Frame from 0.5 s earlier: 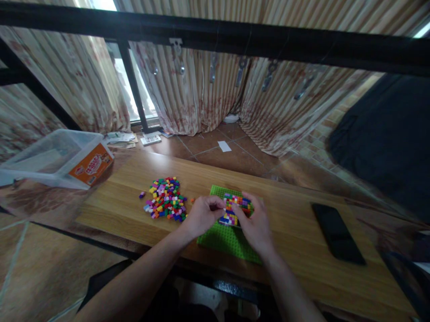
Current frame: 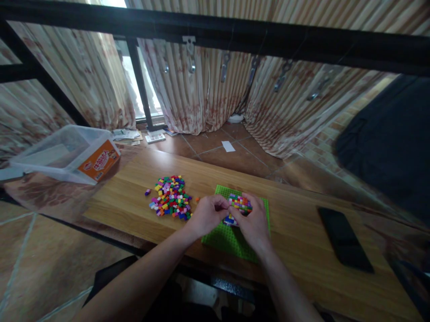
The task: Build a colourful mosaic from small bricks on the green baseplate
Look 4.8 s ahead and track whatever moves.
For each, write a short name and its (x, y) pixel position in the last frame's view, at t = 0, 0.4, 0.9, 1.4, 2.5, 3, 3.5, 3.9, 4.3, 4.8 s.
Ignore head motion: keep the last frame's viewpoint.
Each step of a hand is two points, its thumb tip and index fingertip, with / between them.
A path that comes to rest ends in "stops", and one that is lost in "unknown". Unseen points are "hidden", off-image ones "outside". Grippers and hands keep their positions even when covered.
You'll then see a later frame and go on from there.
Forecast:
small orange brick: (198, 199) (198, 199) hidden hidden (238, 202) (256, 209) (249, 212) (249, 212) (249, 212) hidden
left hand: (228, 213)/(230, 213) (226, 212)/(229, 212) (194, 200)/(198, 199) (209, 200)/(212, 203) (239, 208)/(240, 206) (229, 200)/(231, 202) (229, 201)/(232, 204) (229, 203)/(232, 206) (228, 203)/(230, 205) (192, 204)/(196, 204)
right hand: (231, 205)/(241, 195) (231, 205)/(240, 195) (248, 199)/(250, 194) (253, 199)/(251, 195) (239, 208)/(234, 205) (259, 209)/(255, 210) (251, 213)/(249, 214) (249, 213)/(251, 212) (248, 213)/(252, 211) (260, 206)/(262, 204)

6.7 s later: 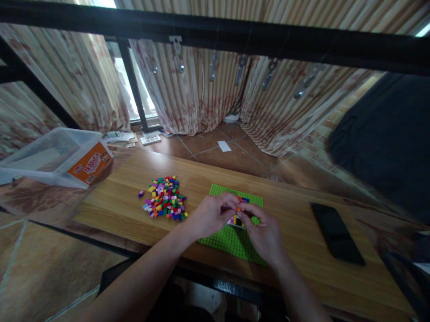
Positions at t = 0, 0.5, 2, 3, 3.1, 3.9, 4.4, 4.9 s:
small yellow brick: (186, 215) (186, 215) (186, 215) (186, 215) (192, 214) (239, 212) (254, 211) (247, 212)
left hand: (235, 212)/(242, 213) (222, 201)/(226, 201) (223, 203)/(226, 204) (182, 217)/(188, 219) (183, 215)/(188, 218) (244, 207)/(240, 213) (231, 192)/(229, 202) (229, 195)/(227, 202)
right hand: (239, 212)/(234, 209) (247, 214)/(246, 215) (245, 211)/(249, 208) (248, 205)/(248, 205) (248, 205)/(248, 205) (238, 215)/(237, 212) (252, 212)/(252, 214) (246, 213)/(247, 213)

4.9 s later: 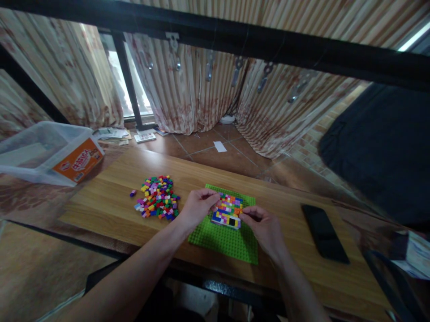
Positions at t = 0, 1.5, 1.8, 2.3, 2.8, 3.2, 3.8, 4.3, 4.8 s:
small green brick: hidden hidden hidden hidden hidden hidden (205, 206) (221, 208) (220, 207)
left hand: (223, 196)/(221, 202) (217, 199)/(218, 204) (185, 202)/(188, 203) (172, 215)/(179, 217) (181, 205)/(184, 207) (187, 204)/(190, 208) (214, 211)/(216, 213) (220, 210)/(219, 217) (216, 211)/(221, 211)
right hand: (239, 213)/(241, 214) (240, 210)/(240, 213) (248, 204)/(247, 210) (244, 206)/(242, 209) (244, 205)/(242, 208) (246, 204)/(243, 207) (246, 204)/(242, 208) (244, 204)/(242, 205) (226, 207)/(233, 196)

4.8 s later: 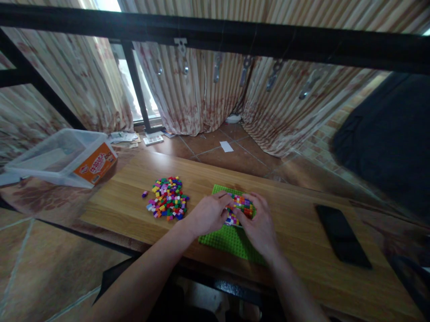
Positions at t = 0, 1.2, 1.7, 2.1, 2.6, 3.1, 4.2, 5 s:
small green brick: hidden hidden hidden hidden (220, 197) (235, 202) (229, 209) (231, 208)
left hand: (225, 211)/(231, 211) (199, 200)/(206, 200) (180, 212)/(184, 215) (189, 207)/(190, 210) (219, 199)/(220, 203) (237, 203)/(237, 199) (227, 204)/(229, 207) (230, 207)/(228, 202)
right hand: (236, 207)/(242, 197) (245, 202)/(249, 193) (245, 200)/(247, 193) (244, 199)/(246, 194) (241, 203)/(238, 198) (240, 206)/(234, 202) (232, 209)/(233, 213) (233, 210)/(235, 211)

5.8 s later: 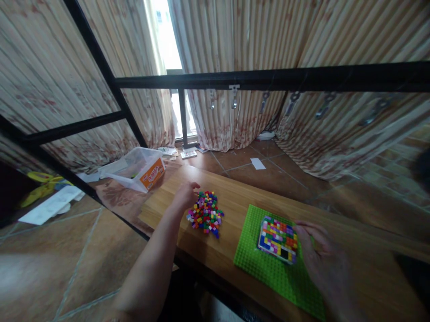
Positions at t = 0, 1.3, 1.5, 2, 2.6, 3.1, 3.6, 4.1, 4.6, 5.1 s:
small dark green brick: hidden (271, 226) (277, 233) (280, 238) (274, 236) (275, 237) hidden hidden hidden hidden
small blue brick: hidden hidden hidden (217, 232) (217, 232) (217, 232) (217, 232) (217, 232) (224, 226) (253, 221)
left hand: (195, 194)/(199, 189) (268, 232)/(275, 224) (276, 236)/(282, 227) (257, 217)/(260, 214) (271, 232)/(268, 224) (272, 233)/(269, 227) (236, 196)/(235, 198) (228, 190)/(229, 191) (227, 194)/(229, 197) (254, 224)/(254, 226)
right hand: (299, 231)/(294, 230) (275, 233)/(271, 228) (280, 235)/(274, 232) (283, 239)/(280, 238) (278, 237)/(280, 237) (277, 237)/(280, 239) (294, 232)/(291, 232) (212, 238)/(215, 233) (223, 229)/(222, 228) (250, 221)/(251, 222)

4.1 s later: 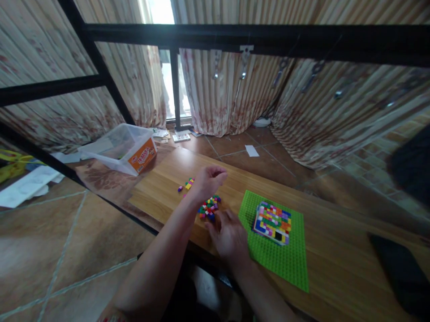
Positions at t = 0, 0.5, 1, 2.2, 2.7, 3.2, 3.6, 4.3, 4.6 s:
small blue brick: (212, 217) (221, 210) (251, 206) (290, 229) (276, 224) hidden hidden hidden hidden
small purple-pink brick: hidden hidden (245, 200) (256, 209) (257, 211) (259, 211) (259, 212) (267, 215) (268, 214)
left hand: (227, 175)/(228, 176) (226, 178)/(227, 182) (253, 209)/(253, 210) (257, 211)/(258, 212) (260, 213)/(260, 216) (260, 213)/(262, 216) (261, 214)/(262, 217) (273, 222)/(272, 213) (275, 219)/(271, 211)
right hand: (209, 222)/(211, 217) (220, 213)/(219, 213) (249, 206)/(249, 207) (289, 229)/(286, 227) (278, 225)/(278, 223) unknown

